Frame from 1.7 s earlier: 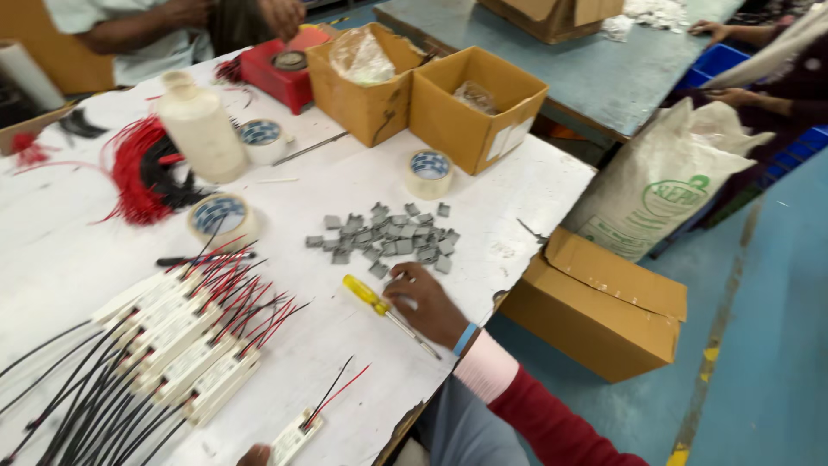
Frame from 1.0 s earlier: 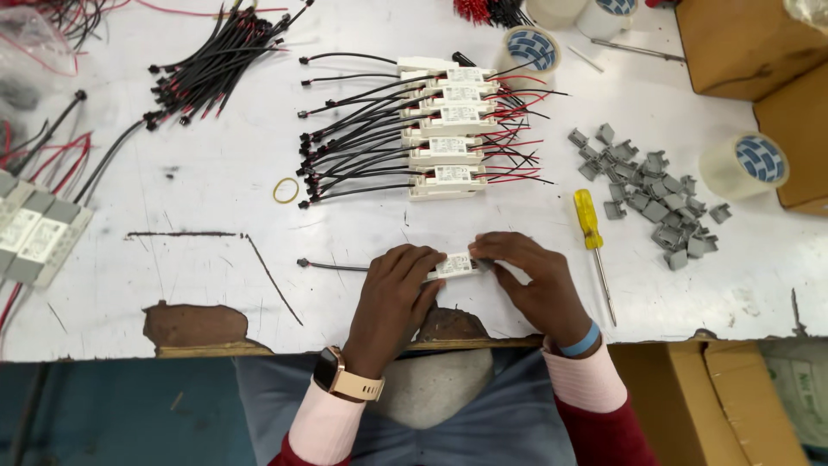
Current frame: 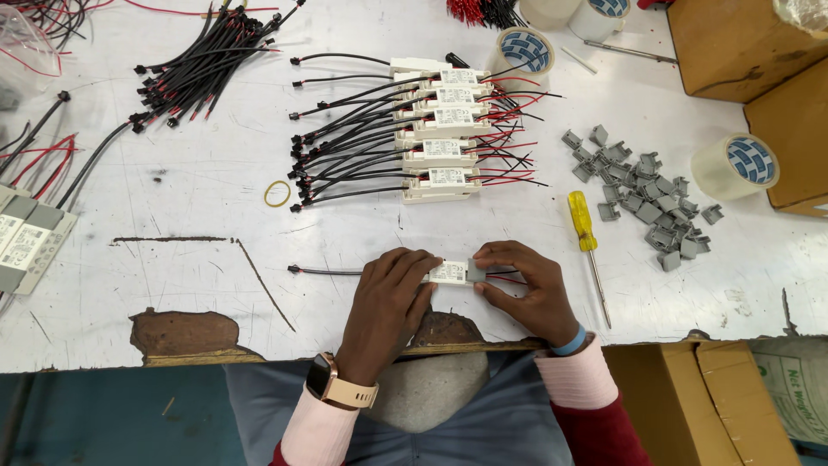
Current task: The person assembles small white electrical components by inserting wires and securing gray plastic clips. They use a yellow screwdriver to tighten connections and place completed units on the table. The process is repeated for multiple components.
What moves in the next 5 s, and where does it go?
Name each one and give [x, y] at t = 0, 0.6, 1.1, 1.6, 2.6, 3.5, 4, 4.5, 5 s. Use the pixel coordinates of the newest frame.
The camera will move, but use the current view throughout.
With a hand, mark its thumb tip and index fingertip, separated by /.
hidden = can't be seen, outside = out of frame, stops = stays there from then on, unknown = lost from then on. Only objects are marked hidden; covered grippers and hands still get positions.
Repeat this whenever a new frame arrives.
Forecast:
white wired driver module: [445, 272] [444, 271] [447, 270] [450, 269] [450, 270] [426, 270] [406, 288] [331, 307] [367, 299]
gray plastic clip: [476, 271] [475, 271] [478, 270] [481, 268] [481, 268] [452, 279] [430, 302] hidden hidden
yellow rubber band: [277, 194] [277, 194] [277, 194] [277, 194] [277, 194] [277, 194] [277, 194] [269, 174] [559, 244]
left hand: [434, 286]/[435, 259] [436, 287]/[437, 259] [436, 289]/[435, 267] [437, 287]/[439, 257] [438, 289]/[440, 259] [407, 288]/[419, 259] [422, 298]/[386, 286] [360, 313]/[326, 282] [367, 322]/[365, 273]
right hand: [479, 288]/[477, 262] [486, 282]/[488, 250] [409, 216]/[413, 201] [494, 154]/[490, 144] [485, 197]/[507, 168] [659, 253]/[677, 252] [663, 269]/[678, 267] [654, 266]/[659, 258] [649, 279]/[672, 268]

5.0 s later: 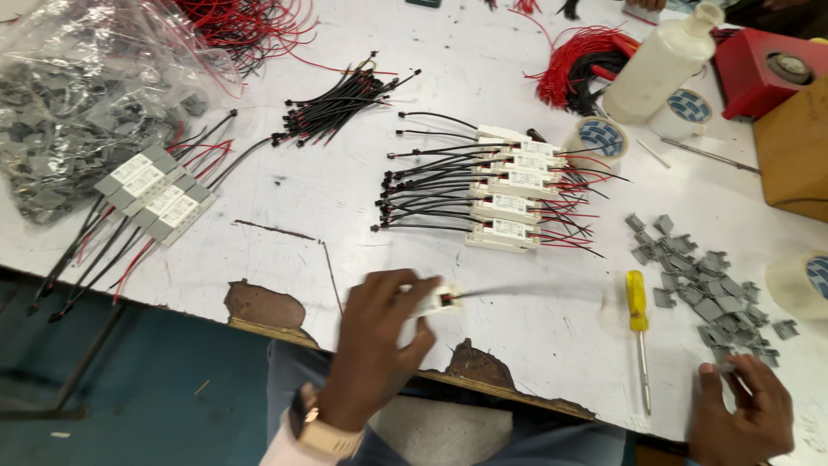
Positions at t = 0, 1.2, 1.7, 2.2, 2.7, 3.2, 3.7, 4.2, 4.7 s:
white wired driver module: [424, 302] [470, 286] [471, 298] [470, 301] [472, 302] [476, 306] stops
gray plastic clip: [726, 368] [611, 306] [503, 303] [498, 305] [500, 306] [504, 311] [503, 312] [507, 308] [504, 314]
yellow rubber band: [608, 300] [595, 261] stops
left hand: [419, 323]/[429, 279] [467, 303]/[482, 274] [472, 315]/[485, 285] [473, 317]/[485, 289] [474, 318]/[484, 288] [476, 325]/[481, 296] [477, 326]/[482, 297] [479, 321]/[488, 293] [492, 329]/[487, 291]
right hand: [704, 371]/[730, 364] [600, 312]/[617, 291] [500, 320]/[506, 289] [492, 323]/[500, 291] [493, 326]/[496, 280] [451, 265]/[467, 220] [564, 217]/[581, 197] [520, 266]/[518, 250] [491, 319]/[494, 289]

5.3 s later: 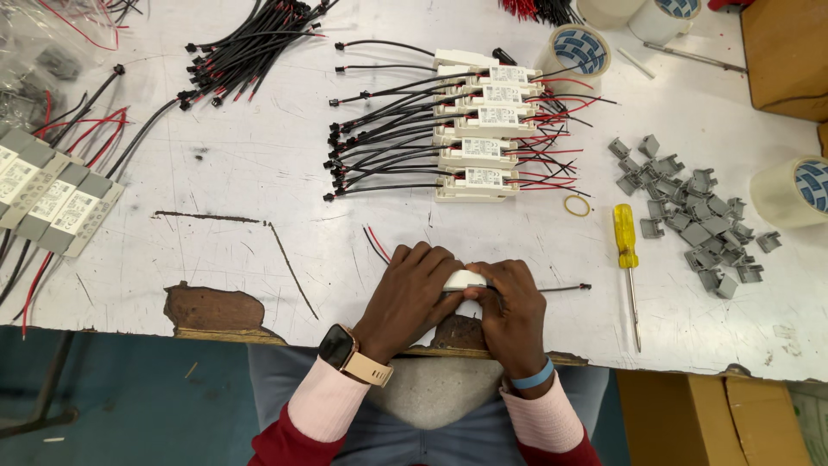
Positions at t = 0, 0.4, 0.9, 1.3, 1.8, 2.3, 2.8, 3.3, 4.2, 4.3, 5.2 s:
white wired driver module: [455, 281] [396, 274] [32, 198] outside [36, 192] stops
white wired driver module: [481, 177] [481, 177] [481, 177] [481, 177] [481, 177] [481, 177] [481, 177] [481, 177] [474, 270] [473, 277] [480, 260]
gray plastic clip: [479, 287] [409, 273] hidden hidden hidden hidden hidden hidden hidden hidden hidden
left hand: [465, 297]/[460, 271] [397, 292]/[380, 259] [45, 223]/outside outside [3, 229]/[26, 215] [38, 248]/[47, 231] [131, 249]/[124, 222] [440, 287]/[439, 265] [444, 300]/[442, 268] [446, 304]/[445, 276] [457, 298]/[447, 262]
right hand: [471, 286]/[473, 263] [475, 285]/[508, 254] [471, 286]/[483, 264] [471, 284]/[478, 264] [468, 282]/[475, 264] [468, 281]/[473, 263] [461, 290]/[465, 275] [496, 240]/[504, 219] [479, 289]/[476, 266] [483, 299]/[476, 275] [647, 234]/[654, 233]

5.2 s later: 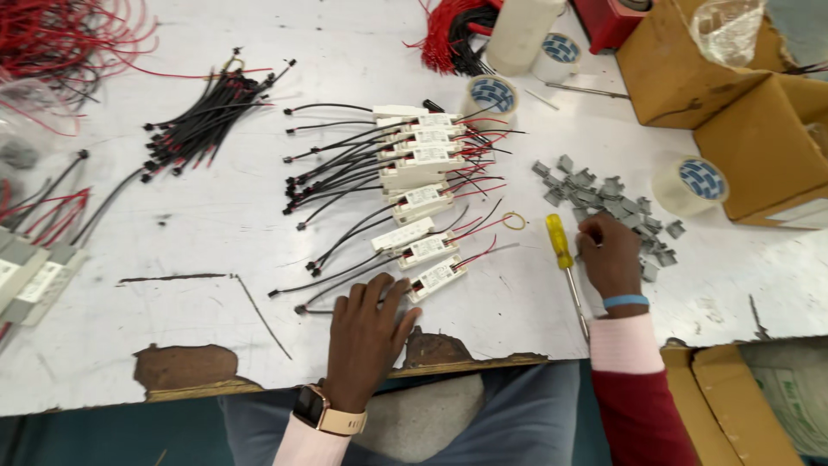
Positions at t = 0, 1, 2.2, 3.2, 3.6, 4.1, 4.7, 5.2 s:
white wired driver module: [435, 278] [438, 289] [430, 298] [430, 298] [431, 298] [437, 302] stops
gray plastic clip: hidden [533, 283] [460, 293] [456, 296] [457, 295] [463, 297] stops
left hand: [416, 314]/[402, 282] [422, 305]/[427, 274] [422, 313]/[426, 283] [424, 312]/[427, 282] [422, 314]/[428, 284] [432, 319]/[428, 289] stops
right hand: [574, 235]/[580, 233] [520, 283]/[525, 271] [463, 308]/[464, 295] [467, 309]/[452, 280] [468, 309]/[447, 283] [522, 238]/[531, 209] [516, 223]/[512, 195] [481, 240]/[479, 216]

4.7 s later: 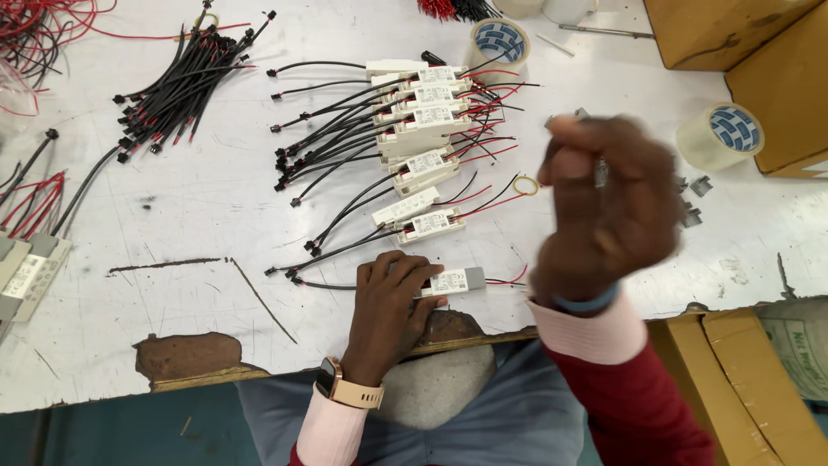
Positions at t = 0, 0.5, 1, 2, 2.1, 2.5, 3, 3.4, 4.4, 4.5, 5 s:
white wired driver module: [446, 282] [448, 281] [457, 291] [424, 293] [431, 291] [412, 292] [412, 296] [423, 299] stops
gray plastic clip: [475, 277] [476, 279] [489, 294] hidden hidden hidden hidden hidden hidden hidden hidden
gray plastic clip: hidden hidden hidden [690, 241] [685, 241] [582, 267] [443, 290] [449, 296] stops
left hand: [445, 301]/[439, 271] [446, 301]/[441, 268] [443, 300]/[444, 271] [419, 314]/[425, 271] [430, 311]/[434, 269] [438, 307]/[429, 267] [432, 311]/[428, 275] [435, 313]/[433, 280] stops
right hand: [539, 196]/[534, 164] [496, 215]/[493, 187] [514, 264]/[513, 242] [673, 243]/[693, 226] [671, 245]/[688, 229] [571, 269]/[586, 251] [442, 307]/[443, 278] [447, 313]/[450, 284] stops

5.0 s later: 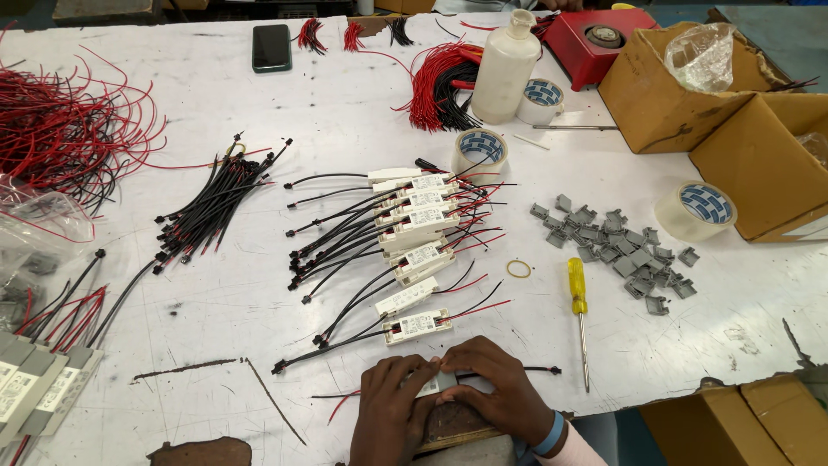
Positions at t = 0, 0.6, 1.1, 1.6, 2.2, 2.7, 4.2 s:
white wired driver module: [424, 386] [422, 385] [437, 396] [458, 427] [468, 441] [461, 444] [450, 443]
gray plastic clip: [446, 379] [447, 381] [463, 398] [486, 423] [496, 433] [489, 435] [472, 440]
left hand: [435, 401]/[436, 360] [441, 388]/[436, 363] [456, 408]/[442, 375] [486, 444]/[462, 393] [486, 453]/[463, 413] [481, 451]/[458, 411] [491, 450]/[453, 420]
right hand: [444, 398]/[447, 367] [448, 398]/[445, 376] [467, 403]/[468, 380] [489, 430]/[476, 382] [504, 423]/[485, 398] [493, 433]/[476, 397] [480, 433]/[467, 406]

